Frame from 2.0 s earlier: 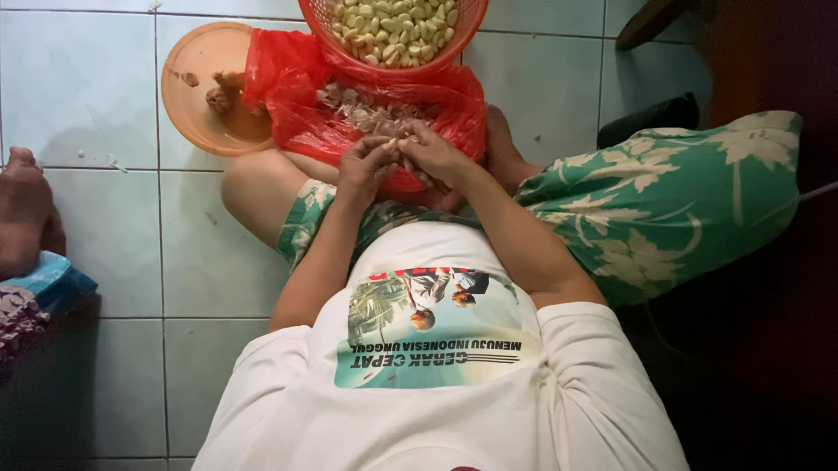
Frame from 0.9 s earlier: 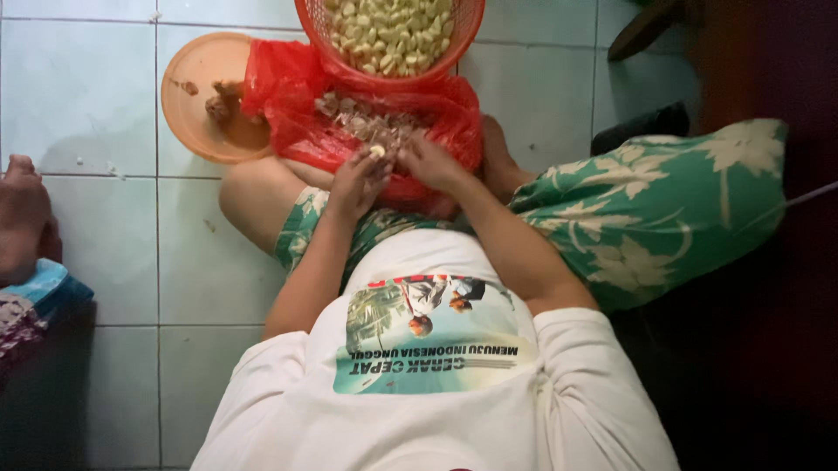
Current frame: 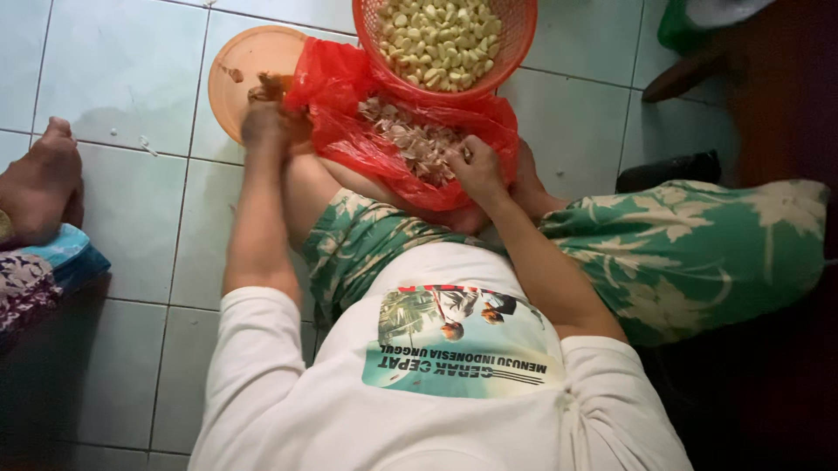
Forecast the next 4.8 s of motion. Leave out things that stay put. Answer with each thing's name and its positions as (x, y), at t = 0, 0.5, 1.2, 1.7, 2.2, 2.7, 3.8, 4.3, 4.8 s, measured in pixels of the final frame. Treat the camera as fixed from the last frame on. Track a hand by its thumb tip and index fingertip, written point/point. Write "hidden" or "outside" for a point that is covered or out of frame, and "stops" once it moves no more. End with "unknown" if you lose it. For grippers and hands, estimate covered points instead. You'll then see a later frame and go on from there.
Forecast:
small dark-handled knife: (466, 153) (470, 177) (483, 115) (485, 139) (469, 135) (457, 144) (485, 159) (478, 156) hidden
garlic bulb: hidden hidden (284, 99) (417, 123) (436, 135) (439, 143) (440, 161) hidden hidden
garlic clove: hidden hidden hidden hidden hidden hidden (451, 129) (443, 128) (438, 140)
left hand: (301, 103)/(292, 113) (310, 99)/(304, 93) (283, 101)/(283, 92) (401, 104)/(417, 99) (442, 117)/(442, 113) (445, 126)/(452, 120) (458, 134)/(451, 128) (446, 131)/(439, 122) (446, 133)/(443, 135)
right hand: (448, 150)/(454, 155) (451, 173)/(452, 156) (458, 112)/(472, 125) (455, 117)/(457, 103) (437, 142)/(435, 129) (445, 145)/(441, 133) (464, 131)/(460, 122) (467, 117)/(463, 107) (447, 125)/(436, 123)

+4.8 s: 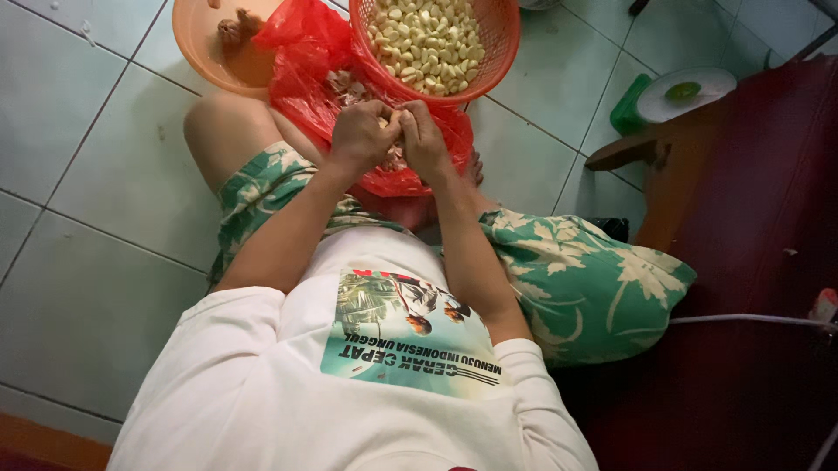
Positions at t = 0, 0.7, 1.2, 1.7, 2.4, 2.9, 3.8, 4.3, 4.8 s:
left hand: (400, 116)/(397, 118) (403, 126)/(402, 128) (407, 120)/(407, 112) (408, 127)/(410, 123) (404, 119)/(407, 115) (381, 115)/(385, 103) (388, 113)/(390, 99) (394, 115)/(392, 103) (382, 112)/(388, 97)
right hand: (404, 111)/(394, 106) (409, 112)/(404, 128) (411, 107)/(407, 122) (419, 113)/(409, 132) (423, 105)/(410, 123) (404, 120)/(400, 107) (406, 118)/(402, 111) (399, 116)/(392, 106) (408, 115)/(407, 105)

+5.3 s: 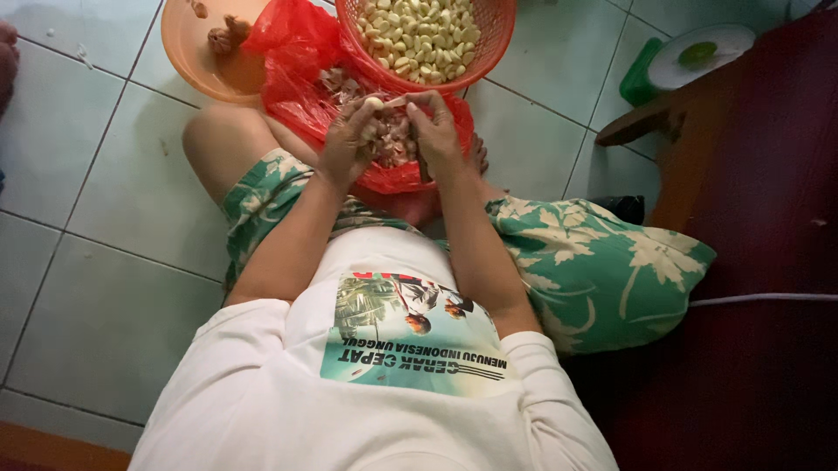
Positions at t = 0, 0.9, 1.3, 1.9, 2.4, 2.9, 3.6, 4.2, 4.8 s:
small dark-handled knife: (420, 156) (422, 165) (422, 160) (423, 159) hidden hidden hidden (408, 122) (404, 121)
garlic bulb: hidden hidden hidden hidden (360, 139) (370, 69) (373, 116) (376, 121) (386, 125)
garlic clove: (375, 103) (382, 116) (384, 117) (377, 120) (371, 120) hidden hidden hidden hidden
left hand: (376, 103)/(380, 98) (384, 117)/(383, 104) (383, 119)/(385, 103) (381, 115)/(386, 107) (372, 116)/(377, 115) (370, 43)/(384, 42) (372, 126)/(378, 86) (375, 115)/(380, 97) (391, 105)/(394, 115)
right hand: (412, 105)/(410, 96) (391, 128)/(389, 114) (401, 119)/(395, 107) (407, 117)/(402, 106) (398, 135)/(394, 125) (392, 132)/(406, 132) (379, 128)/(376, 100) (379, 124)/(380, 99) (386, 125)/(389, 117)

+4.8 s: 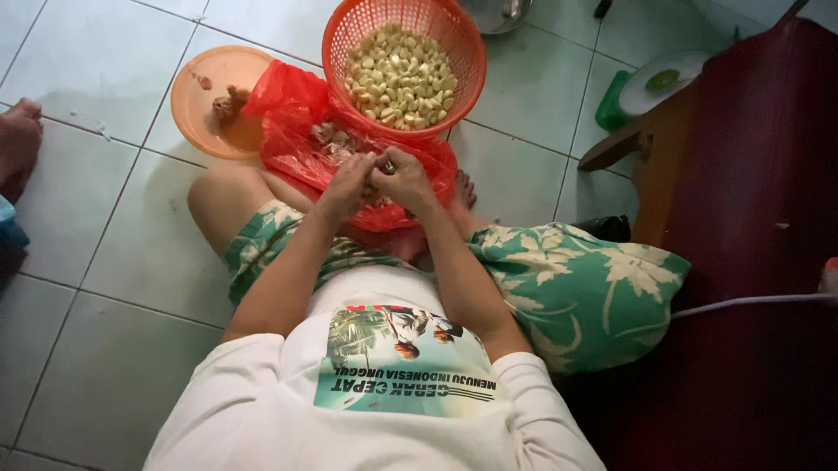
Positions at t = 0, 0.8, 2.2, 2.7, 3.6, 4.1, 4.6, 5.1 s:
small dark-handled knife: (388, 166) (406, 191) (409, 207) (408, 208) (406, 206) (405, 198) (402, 205) hidden
garlic bulb: (372, 171) (355, 178) hidden hidden hidden hidden hidden hidden
left hand: (375, 153)/(379, 162) (358, 157)/(369, 154) (383, 168)/(381, 163) (384, 173)/(382, 175) (390, 165)/(387, 169) (381, 165)/(383, 155) (367, 157)/(366, 148) (371, 159)/(368, 154)
right hand: (371, 171)/(374, 164) (381, 163)/(376, 154) (381, 154)/(376, 165) (391, 153)/(384, 168) (397, 147)/(389, 169) (398, 140)/(389, 166) (377, 161)/(373, 153) (378, 159)/(374, 153)

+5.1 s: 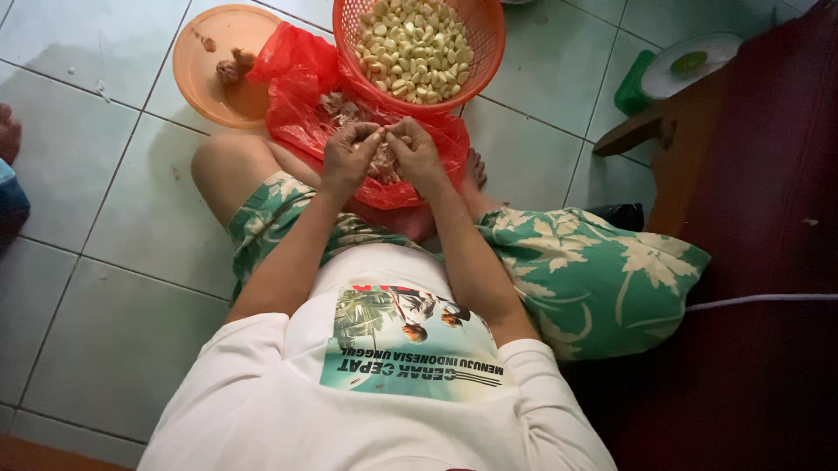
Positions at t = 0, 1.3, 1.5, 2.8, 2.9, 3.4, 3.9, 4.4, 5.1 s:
garlic clove: (384, 130) (355, 116) (355, 118) (376, 141) stops
left hand: (381, 133)/(378, 127) (356, 116)/(359, 116) (354, 119)/(357, 114) (373, 138)/(368, 135) (373, 141)/(369, 136) (375, 144)/(374, 138) (381, 146)/(378, 125) (377, 141)/(376, 128) (376, 142)/(376, 134)
right hand: (388, 133)/(384, 126) (401, 127)/(399, 120) (390, 137)/(391, 127) (386, 142)/(380, 131) (383, 139)/(378, 131) (383, 143)/(379, 132) (388, 139)/(386, 130) (405, 129)/(405, 121) (389, 139)/(388, 132)

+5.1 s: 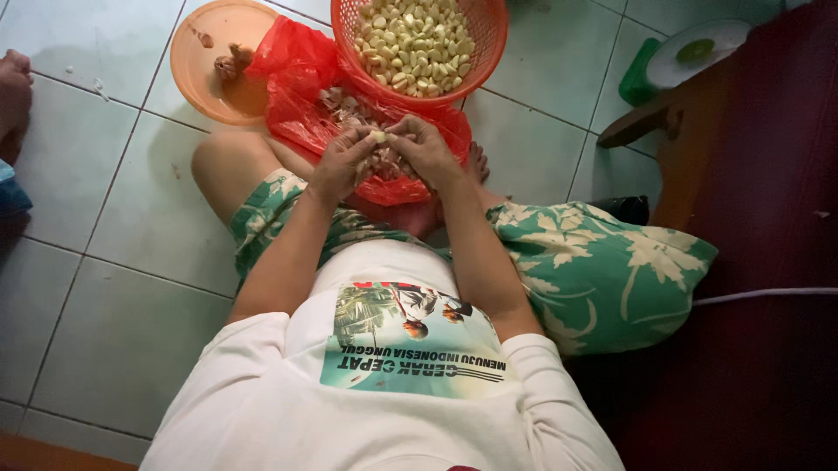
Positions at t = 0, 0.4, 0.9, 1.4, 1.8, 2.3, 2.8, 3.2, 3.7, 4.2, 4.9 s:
small dark-handled knife: hidden hidden hidden hidden hidden hidden (397, 133) (394, 139) (419, 160) (415, 168) (410, 172)
garlic bulb: hidden hidden hidden hidden (352, 138) (364, 109) (373, 134) (375, 144) (371, 145) hidden hidden
garlic clove: (378, 136) (383, 137) (381, 137) (381, 138) (360, 109) hidden hidden hidden hidden hidden hidden
left hand: (375, 138)/(376, 129) (378, 135)/(380, 121) (392, 138)/(386, 134) (382, 142)/(381, 121) (358, 105)/(361, 117) (361, 101)/(372, 81) (372, 142)/(378, 105) (379, 125)/(389, 138) (368, 124)/(378, 124) (390, 131)/(393, 119) (364, 140)/(367, 131)
right hand: (389, 134)/(387, 127) (392, 132)/(388, 127) (390, 130)/(389, 124) (399, 117)/(398, 112) (382, 156)/(388, 150) (382, 148)/(390, 128) (373, 140)/(371, 115) (379, 144)/(376, 135) (403, 132)/(395, 120) (396, 129)/(401, 120) (399, 133)/(393, 144)

